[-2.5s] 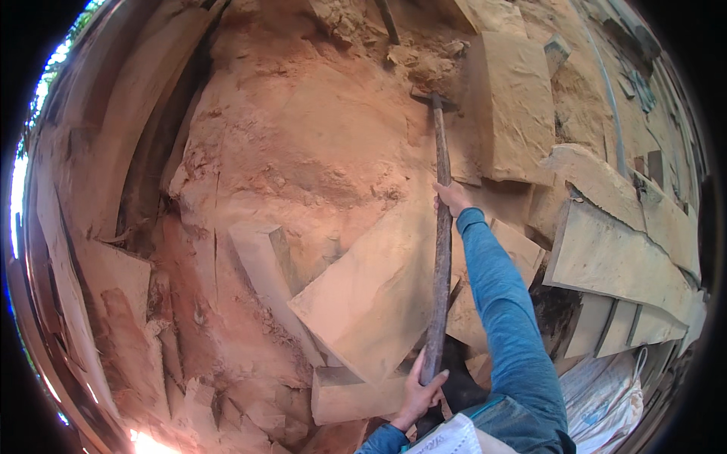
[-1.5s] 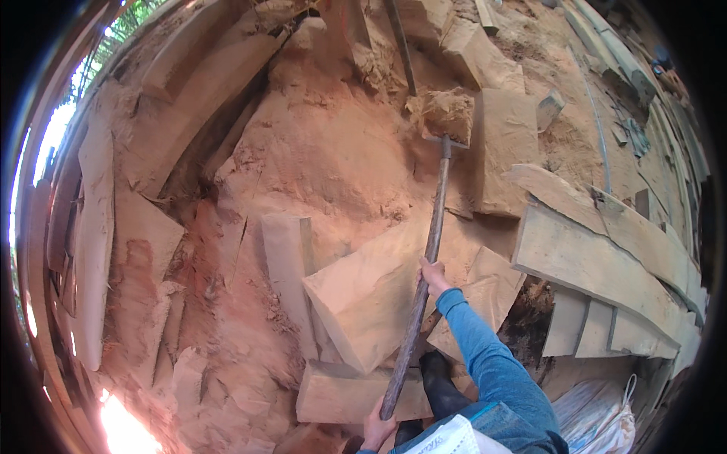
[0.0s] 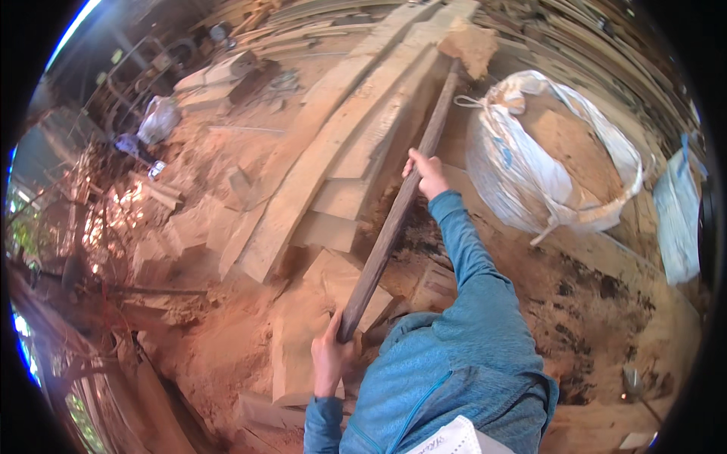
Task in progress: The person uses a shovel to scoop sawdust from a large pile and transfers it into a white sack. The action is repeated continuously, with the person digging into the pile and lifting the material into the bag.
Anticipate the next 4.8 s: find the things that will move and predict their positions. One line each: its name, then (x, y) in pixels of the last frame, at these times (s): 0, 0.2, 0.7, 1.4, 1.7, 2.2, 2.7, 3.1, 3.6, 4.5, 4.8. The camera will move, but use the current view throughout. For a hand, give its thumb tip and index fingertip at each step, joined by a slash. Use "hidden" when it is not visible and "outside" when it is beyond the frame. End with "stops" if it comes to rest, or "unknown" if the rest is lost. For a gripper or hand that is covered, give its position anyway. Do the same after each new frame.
long wooden-handled shovel: (411, 185) (464, 172) (402, 186) (275, 364) (297, 383) (263, 375) (199, 310) (238, 330) (273, 309) (275, 303) (267, 306)
left hand: (348, 338)/(340, 313) (368, 280)/(380, 251) (331, 358)/(326, 350) (459, 445)/(453, 450) outside outside/(240, 453) (146, 315)/(141, 322) (229, 367)/(215, 364) (342, 352)/(325, 356) (345, 339)/(337, 344) (323, 338)/(316, 343)
right hand: (405, 153)/(408, 161) (480, 128)/(478, 140) (393, 177)/(400, 192) (305, 402)/(311, 400) (309, 395)/(314, 395) (266, 352)/(270, 351) (224, 311)/(220, 305) (246, 316)/(246, 317) (286, 315)/(287, 314) (283, 308)/(285, 308) (263, 303)/(267, 303)

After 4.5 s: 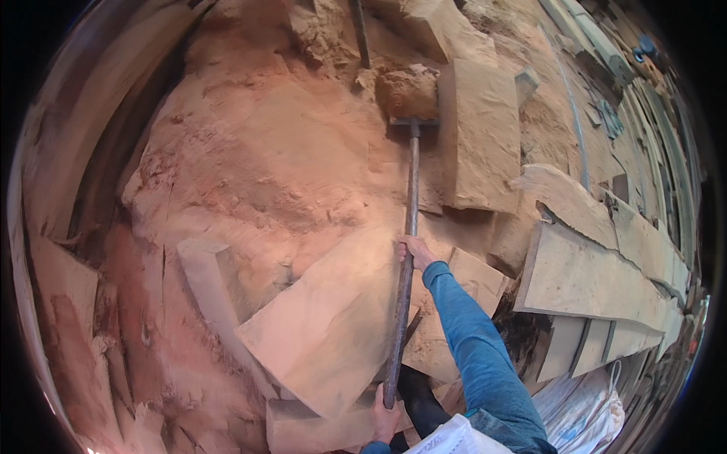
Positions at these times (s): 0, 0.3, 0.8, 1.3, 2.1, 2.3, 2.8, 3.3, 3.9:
long wooden-handled shovel: (411, 229) (405, 220) (402, 251) (374, 339) outside outside hidden outside outside
left hand: (398, 391)/(385, 377) (394, 369)/(379, 354) (378, 434)/(366, 419) outside outside outside unknown
right hand: (398, 232)/(401, 238) (396, 193)/(399, 201) (389, 257)/(392, 266) (348, 359)/(352, 365) (548, 444)/(538, 450) (603, 424)/(593, 433) outside outside outside

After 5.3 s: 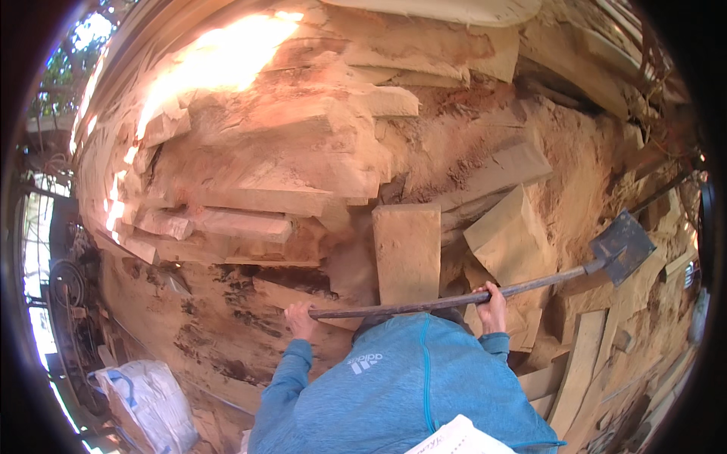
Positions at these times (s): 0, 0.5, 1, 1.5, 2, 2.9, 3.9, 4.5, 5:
long wooden-handled shovel: (477, 297) (501, 292) (508, 294) (502, 295) (502, 289) (522, 281) (640, 283) (586, 295) (600, 282)
left hand: (311, 315)/(313, 309) (307, 326)/(308, 320) (308, 304)/(304, 293) (325, 301)/(323, 291) (354, 298)/(355, 290) (388, 305)/(390, 291) unknown
right hand: (489, 282)/(488, 285) (479, 285)/(479, 289) (483, 286)/(479, 290) (482, 283)/(480, 287) (498, 276)/(497, 279) (507, 270)/(507, 272) (604, 264)/(606, 261) (563, 277)/(561, 282) (573, 264)/(572, 265)

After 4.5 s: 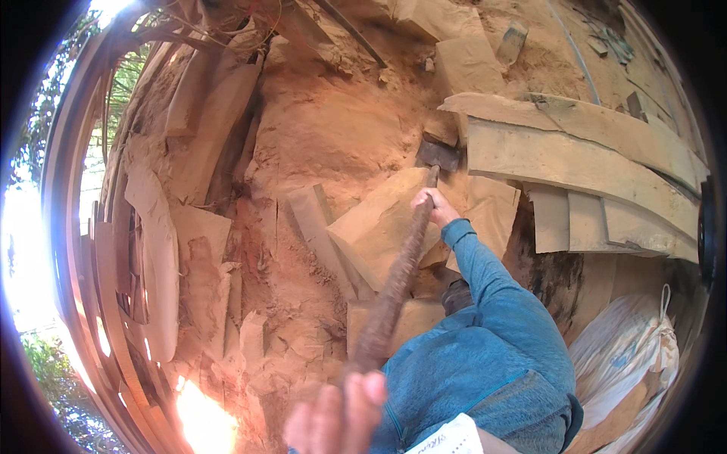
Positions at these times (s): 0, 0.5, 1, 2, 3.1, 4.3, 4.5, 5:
long wooden-handled shovel: (417, 227) (393, 224) (404, 171) (415, 198) (403, 197) (435, 175) (437, 176) (424, 160)
left hand: (349, 377)/(344, 392) (246, 373)/(263, 397) (342, 190)/(345, 221) (387, 314)/(378, 321) (378, 304)/(379, 295) (446, 272)/(443, 264) (450, 274)/(444, 269) (429, 245)/(419, 238)
right hand: (422, 189)/(427, 193) (405, 180)/(407, 181) (414, 149)/(419, 152) (412, 179)/(419, 180) (407, 172)/(410, 173) (430, 161)/(433, 163) (433, 166)/(435, 168) (422, 144)/(424, 144)

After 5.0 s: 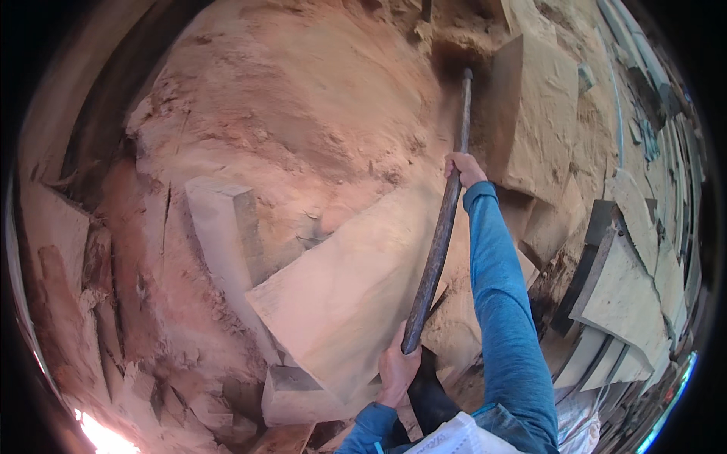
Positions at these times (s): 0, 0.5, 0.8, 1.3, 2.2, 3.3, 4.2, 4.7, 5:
long wooden-handled shovel: (453, 191) (447, 219) (438, 247) (432, 379) hidden (587, 447) outside outside outside
left hand: (420, 342)/(408, 324) (405, 388)/(391, 369) (380, 431)/(367, 415) outside outside outside outside unknown
right hand: (447, 155)/(450, 157) (438, 192)/(442, 196) (424, 238)/(428, 243) (406, 316)/(416, 322) outside outside (316, 449)/(320, 449) outside (344, 439)/(357, 420)

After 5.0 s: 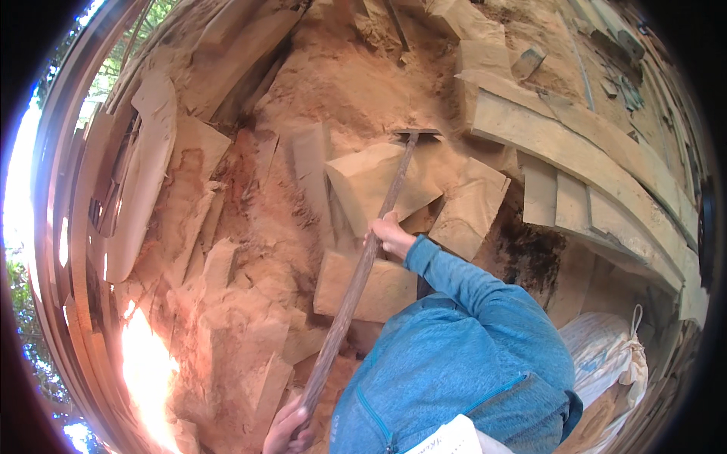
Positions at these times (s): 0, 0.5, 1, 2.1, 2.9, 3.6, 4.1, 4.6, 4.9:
long wooden-handled shovel: (375, 238) (413, 209) (413, 216) (344, 236) (382, 236) (367, 244) (355, 192) (380, 222) (331, 269)
left hand: (300, 409)/(314, 400) (377, 337)/(370, 324) (382, 353)/(373, 335) (279, 441)/(254, 413) (346, 385)/(336, 367) (284, 419)/(268, 407) (233, 350)/(214, 321) (290, 361)/(281, 349) (163, 416)/(172, 417)
right hand: (369, 224)/(378, 222) (407, 200)/(410, 204) (406, 211)/(411, 215) (333, 223)/(337, 226) (377, 233)/(380, 233) (360, 233)/(362, 235) (358, 178)/(359, 183) (369, 216)/(374, 222) (303, 280)/(306, 283)

